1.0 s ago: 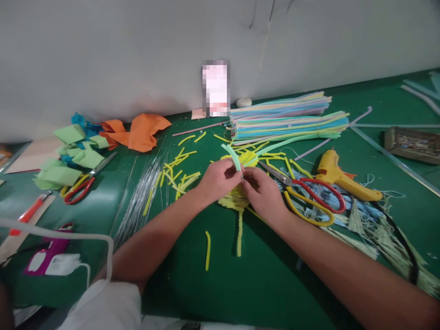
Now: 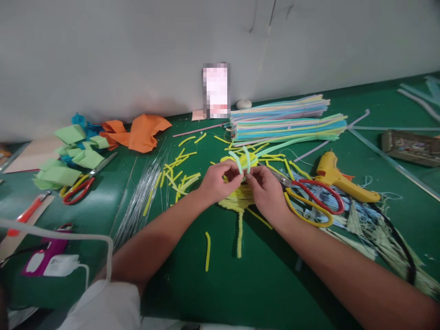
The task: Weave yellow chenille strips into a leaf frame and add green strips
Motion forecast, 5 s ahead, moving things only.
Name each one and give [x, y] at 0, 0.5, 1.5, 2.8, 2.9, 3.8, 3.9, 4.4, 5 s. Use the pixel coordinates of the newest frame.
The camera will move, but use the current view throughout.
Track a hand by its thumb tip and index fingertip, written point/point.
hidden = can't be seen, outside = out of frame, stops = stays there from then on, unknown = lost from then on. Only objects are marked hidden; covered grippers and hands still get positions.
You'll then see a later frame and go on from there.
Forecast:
yellow chenille leaf with stem: [241, 188] [241, 187] [241, 187] [242, 187] [242, 187] [243, 184] [244, 183] [246, 179] [247, 175]
left hand: [242, 177]/[240, 178] [245, 176]/[237, 172] [240, 174]/[238, 175] [241, 183]/[238, 182] [241, 183]/[238, 182] [238, 182]/[242, 179] [240, 181]/[243, 177] [248, 170]/[239, 159] [246, 171]/[242, 165]
right hand: [246, 174]/[247, 176] [244, 177]/[241, 177] [247, 175]/[247, 176] [249, 173]/[250, 176] [250, 173]/[251, 176] [252, 172]/[253, 174] [252, 173]/[254, 174] [258, 173]/[259, 174] [267, 171]/[268, 174]

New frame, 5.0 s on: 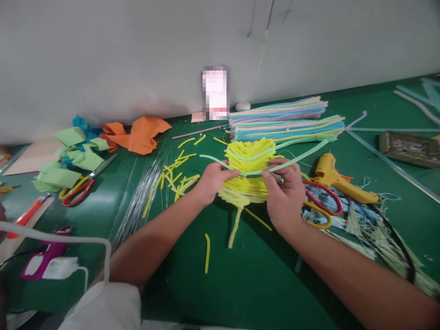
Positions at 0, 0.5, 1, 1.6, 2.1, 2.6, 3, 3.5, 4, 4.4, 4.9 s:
yellow chenille leaf with stem: [246, 177] [246, 172] [246, 173] [243, 177] [243, 177] [242, 177] [241, 177] [239, 175] [241, 172] [241, 172] [250, 167]
left hand: [245, 173]/[241, 167] [243, 171]/[238, 163] [250, 179]/[249, 165] [248, 182]/[250, 169] [250, 184]/[252, 165] [250, 185]/[250, 162] [248, 184]/[249, 163] [248, 181]/[250, 165] [249, 172]/[246, 164] [247, 172]/[244, 165] [231, 158]/[232, 157]
right hand: [266, 173]/[267, 176] [270, 168]/[270, 171] [270, 170]/[272, 172] [266, 170]/[269, 170] [268, 168]/[271, 171] [265, 168]/[270, 163] [263, 170]/[261, 172] [256, 174]/[255, 177] [259, 169]/[258, 172] [253, 172]/[251, 171] [262, 167]/[263, 167]

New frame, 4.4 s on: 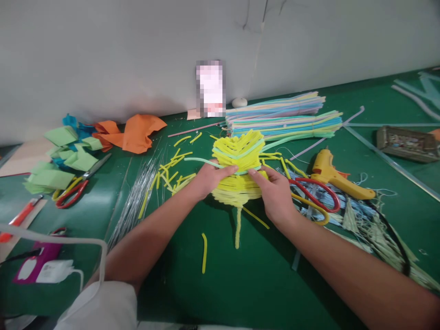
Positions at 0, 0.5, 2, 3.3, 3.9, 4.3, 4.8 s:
yellow chenille leaf with stem: [238, 171] [246, 165] [247, 167] [247, 167] [247, 168] [247, 167] [246, 164]
left hand: [243, 170]/[240, 164] [227, 156]/[228, 155] [228, 158]/[223, 155] [229, 160]/[230, 163] [230, 164]/[223, 162] [235, 167]/[233, 164] [233, 162]/[228, 160]
right hand: [249, 170]/[248, 169] [259, 165]/[260, 165] [253, 167]/[252, 162] [253, 168]/[252, 164] [252, 169]/[252, 165] [253, 168]/[252, 160] [248, 171]/[248, 161]

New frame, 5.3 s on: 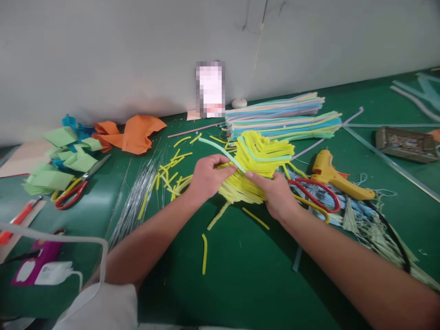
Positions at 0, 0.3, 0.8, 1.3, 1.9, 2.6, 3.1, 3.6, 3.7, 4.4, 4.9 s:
left hand: [238, 168]/[233, 170] [239, 171]/[235, 172] [241, 169]/[234, 163] [239, 167]/[236, 166] [239, 164]/[234, 167] [237, 166]/[236, 169] [233, 158]/[228, 165] [231, 160]/[223, 162] [231, 160]/[228, 158] [239, 164]/[235, 166] [235, 161]/[231, 159]

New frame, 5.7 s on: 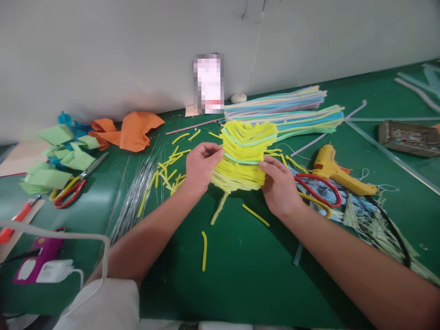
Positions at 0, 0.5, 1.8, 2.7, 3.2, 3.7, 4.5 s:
yellow chenille leaf with stem: [244, 158] [243, 158] [243, 163] [241, 159] [242, 155] [240, 170] [245, 166]
light green chenille strip: [242, 162] [242, 163] [243, 166] [242, 163] [246, 160] [237, 176] [244, 167]
left hand: [225, 152]/[220, 150] [234, 159]/[228, 158] [236, 164]/[236, 161] [235, 160]/[232, 160] [235, 157]/[243, 165] [240, 165]/[247, 170] [231, 157]/[228, 153]

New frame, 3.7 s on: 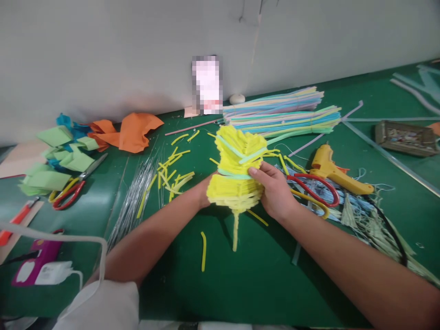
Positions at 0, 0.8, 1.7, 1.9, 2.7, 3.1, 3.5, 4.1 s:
yellow chenille leaf with stem: [238, 171] [243, 166] [246, 163] [246, 163] [245, 163] [245, 162] [245, 162] [245, 169]
light green chenille strip: [236, 176] [242, 168] [244, 165] [244, 165] [243, 165] [243, 165] [242, 165] [237, 168]
left hand: [238, 166]/[245, 171] [230, 158]/[226, 154] [233, 164]/[228, 149] [236, 165]/[230, 149] [234, 167]/[230, 151] [235, 165]/[230, 151] [234, 163]/[230, 152] [236, 171]/[237, 160]
right hand: [248, 169]/[247, 167] [259, 163]/[254, 163] [252, 165]/[253, 159] [251, 165]/[253, 159] [250, 167]/[252, 159] [250, 166]/[251, 158] [249, 167]/[251, 160] [243, 174]/[241, 175]

